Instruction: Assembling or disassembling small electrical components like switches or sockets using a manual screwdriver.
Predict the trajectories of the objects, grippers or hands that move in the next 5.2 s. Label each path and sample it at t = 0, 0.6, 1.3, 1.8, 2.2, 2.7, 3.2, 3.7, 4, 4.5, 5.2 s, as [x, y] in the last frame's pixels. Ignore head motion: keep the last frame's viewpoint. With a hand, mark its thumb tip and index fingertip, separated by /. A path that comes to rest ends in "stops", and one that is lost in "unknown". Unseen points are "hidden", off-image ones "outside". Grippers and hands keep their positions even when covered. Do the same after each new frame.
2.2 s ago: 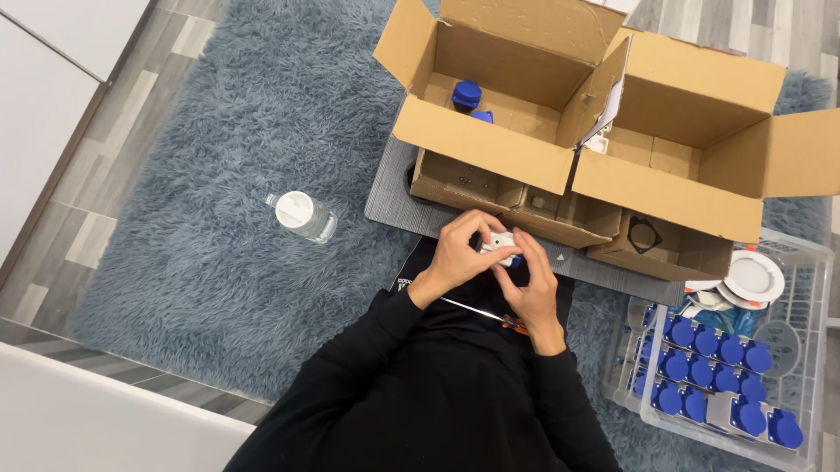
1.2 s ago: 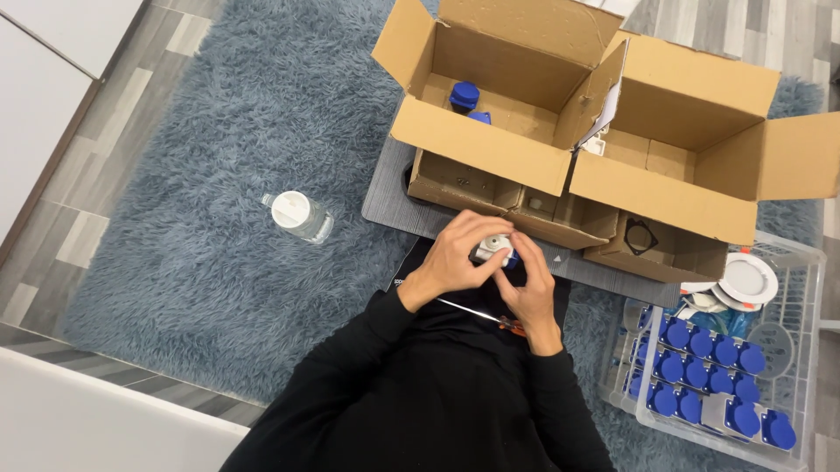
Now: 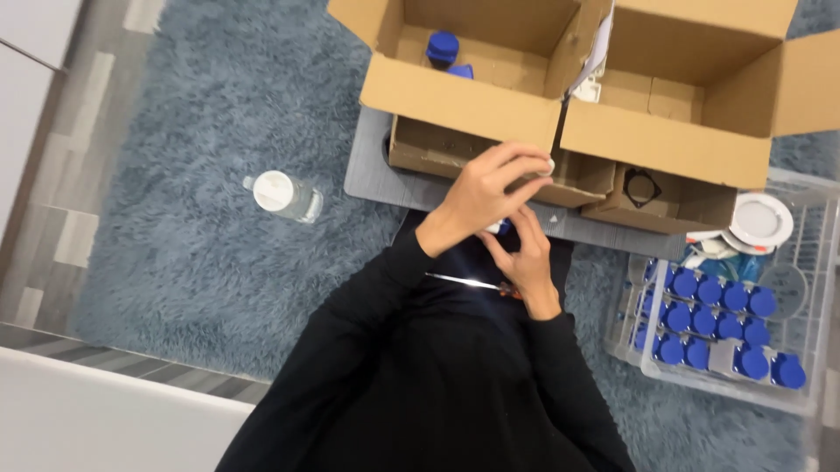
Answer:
orange-handled screwdriver: [493, 286] [493, 286] [502, 290] [559, 287] [586, 269] [584, 269] [589, 267] [589, 268] [583, 268] stops
left hand: [546, 177]/[550, 168] [509, 230]/[509, 214] [508, 232]/[508, 210] [505, 237]/[504, 214] [498, 240]/[503, 213] [494, 239]/[502, 212] [500, 241]/[502, 213] [501, 241]/[503, 213] [498, 240]/[502, 212] stops
right hand: [480, 231]/[503, 207] [479, 231]/[501, 202] [509, 302]/[511, 287] [589, 305]/[591, 288] [626, 292]/[628, 279] [624, 287]/[624, 275] [631, 285]/[632, 273] [632, 281]/[626, 273] [623, 276]/[614, 276] [605, 299]/[620, 280] [628, 276]/[613, 267]

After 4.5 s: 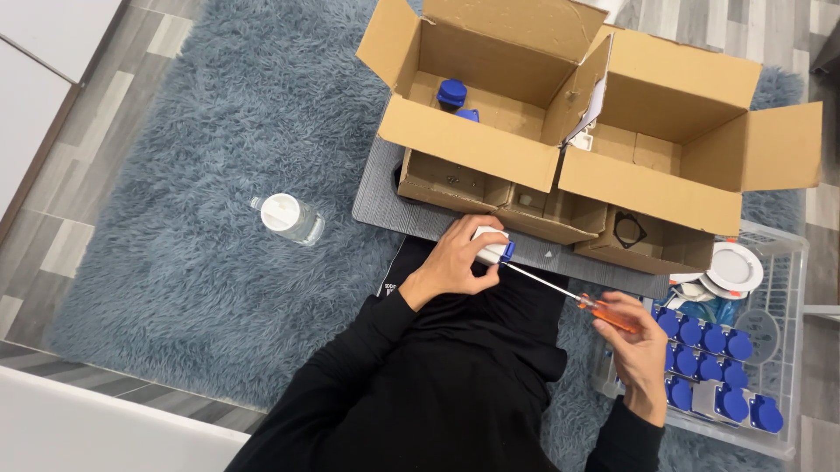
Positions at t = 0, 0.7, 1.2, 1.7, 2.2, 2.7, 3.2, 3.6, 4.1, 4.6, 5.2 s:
orange-handled screwdriver: [575, 298] [572, 299] [578, 295] [581, 294] [580, 295] [579, 297] [580, 293] [579, 295] [579, 296] [583, 293] [595, 298]
left hand: [493, 266]/[504, 241] [493, 264]/[502, 237] [494, 264]/[500, 237] [494, 263]/[500, 236] [493, 263]/[499, 236] [492, 262]/[499, 235] [493, 262]/[500, 235] [493, 263]/[500, 236] [494, 264]/[500, 236] [496, 263]/[501, 235] [509, 264]/[520, 258]
right hand: [597, 329]/[612, 310] [619, 307]/[604, 299] [607, 322]/[617, 304] [612, 317]/[622, 303] [620, 307]/[618, 295] [625, 297]/[609, 301] [607, 319]/[617, 290] [617, 308]/[618, 297] [628, 298]/[613, 293] [616, 320]/[624, 305] [627, 328]/[638, 315]

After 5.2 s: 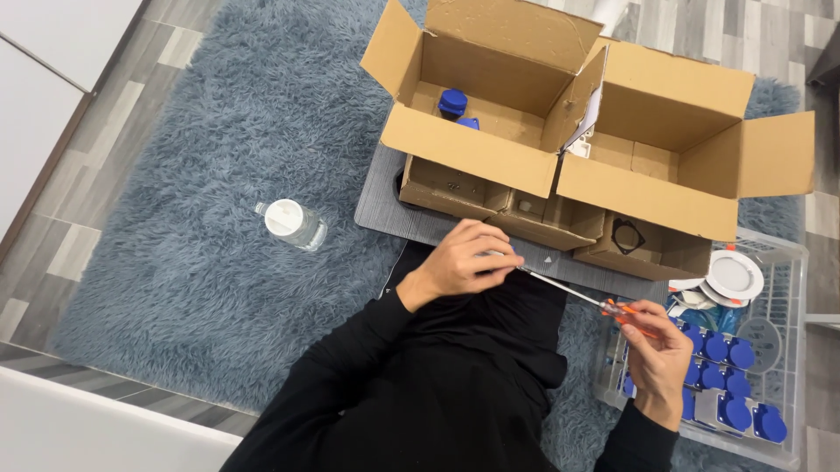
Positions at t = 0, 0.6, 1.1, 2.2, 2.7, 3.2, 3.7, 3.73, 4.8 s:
orange-handled screwdriver: [595, 302] [607, 303] [604, 298] [584, 304] [583, 304] [583, 305] [575, 305] stops
left hand: [508, 267]/[519, 261] [466, 197]/[466, 197] [503, 276]/[512, 234] [499, 269]/[503, 259] stops
right hand: [626, 332]/[638, 320] [638, 336]/[652, 322] [649, 326]/[655, 313] [630, 325]/[633, 315] [628, 322]/[628, 312] [631, 318]/[628, 309] [610, 315]/[604, 309] [607, 317]/[606, 308] [620, 308]/[605, 314]

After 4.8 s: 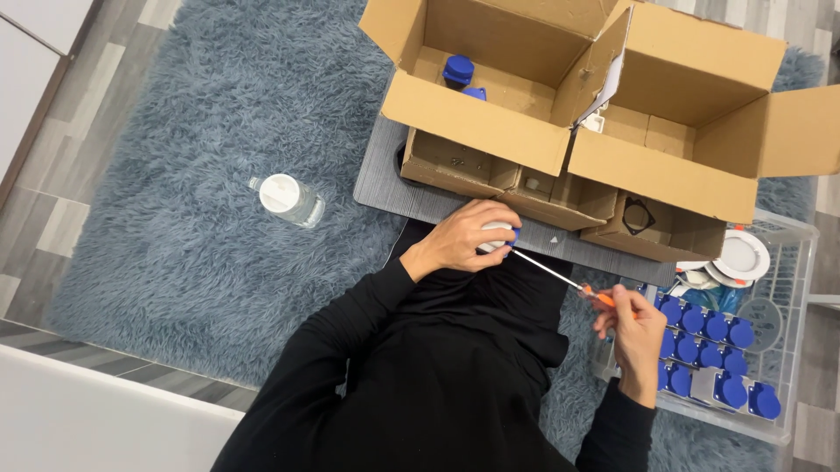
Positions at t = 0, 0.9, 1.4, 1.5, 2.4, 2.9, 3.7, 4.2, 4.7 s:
orange-handled screwdriver: [577, 287] [585, 280] [584, 283] [587, 284] [583, 288] [582, 285] [589, 290] [603, 287] [605, 283]
left hand: [509, 248]/[510, 240] [509, 247]/[510, 240] [510, 248]/[510, 240] [505, 247]/[510, 240] [503, 249]/[510, 240] [500, 250]/[512, 240] [505, 252]/[518, 236] [502, 225]/[510, 221] [486, 202]/[475, 201]
right hand: [624, 289]/[608, 294] [619, 300]/[634, 282] [613, 299]/[625, 290] [612, 309]/[629, 288] [618, 305]/[622, 292] [620, 300]/[619, 290] [625, 312]/[627, 299] [643, 313]/[647, 301] [637, 315]/[646, 299]

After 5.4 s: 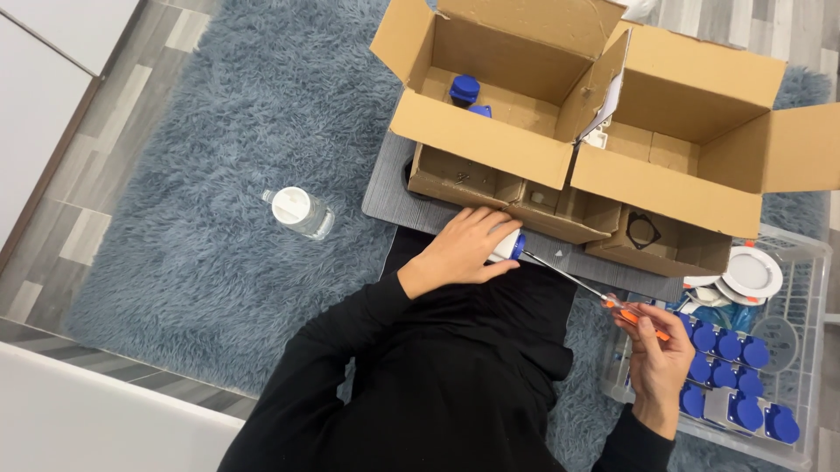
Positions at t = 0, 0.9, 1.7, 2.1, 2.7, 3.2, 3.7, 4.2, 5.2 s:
left hand: [515, 263]/[517, 221] [503, 261]/[515, 251] stops
right hand: [644, 321]/[645, 307] [645, 323]/[645, 310] [638, 317]/[637, 305] [638, 311]/[625, 304] [611, 329]/[625, 307] [616, 323]/[626, 309] [620, 318]/[629, 300] [621, 312]/[621, 300] [628, 308]/[617, 305]

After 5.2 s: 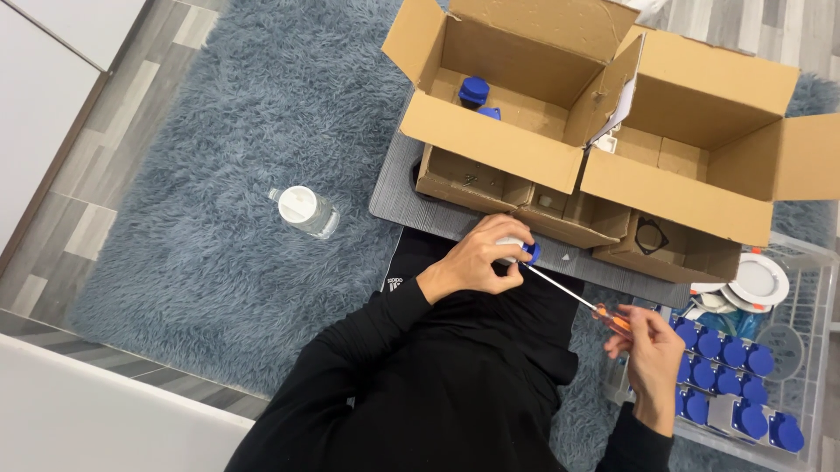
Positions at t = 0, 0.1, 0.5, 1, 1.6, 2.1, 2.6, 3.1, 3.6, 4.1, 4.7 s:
orange-handled screwdriver: [591, 305] [590, 308] [591, 303] [594, 305] [599, 312] [610, 311] [612, 307] [609, 300] [608, 306] [597, 310] [594, 302]
left hand: [512, 265]/[523, 261] [520, 267]/[520, 264] [511, 270]/[522, 263] [512, 268]/[522, 262] [518, 270]/[522, 263] [527, 267]/[537, 263] [489, 196]/[483, 199] [524, 279]/[530, 232] [517, 270]/[527, 245] [511, 269]/[513, 260] [508, 266]/[515, 254]
right hand: [634, 313]/[623, 310] [627, 319]/[628, 307] [620, 333]/[631, 307] [623, 333]/[636, 312] [636, 331]/[635, 320] [651, 329]/[647, 319] [651, 331]/[650, 317] [652, 332]/[651, 312] [664, 329]/[658, 318] [649, 329]/[646, 319] [641, 321]/[640, 310]

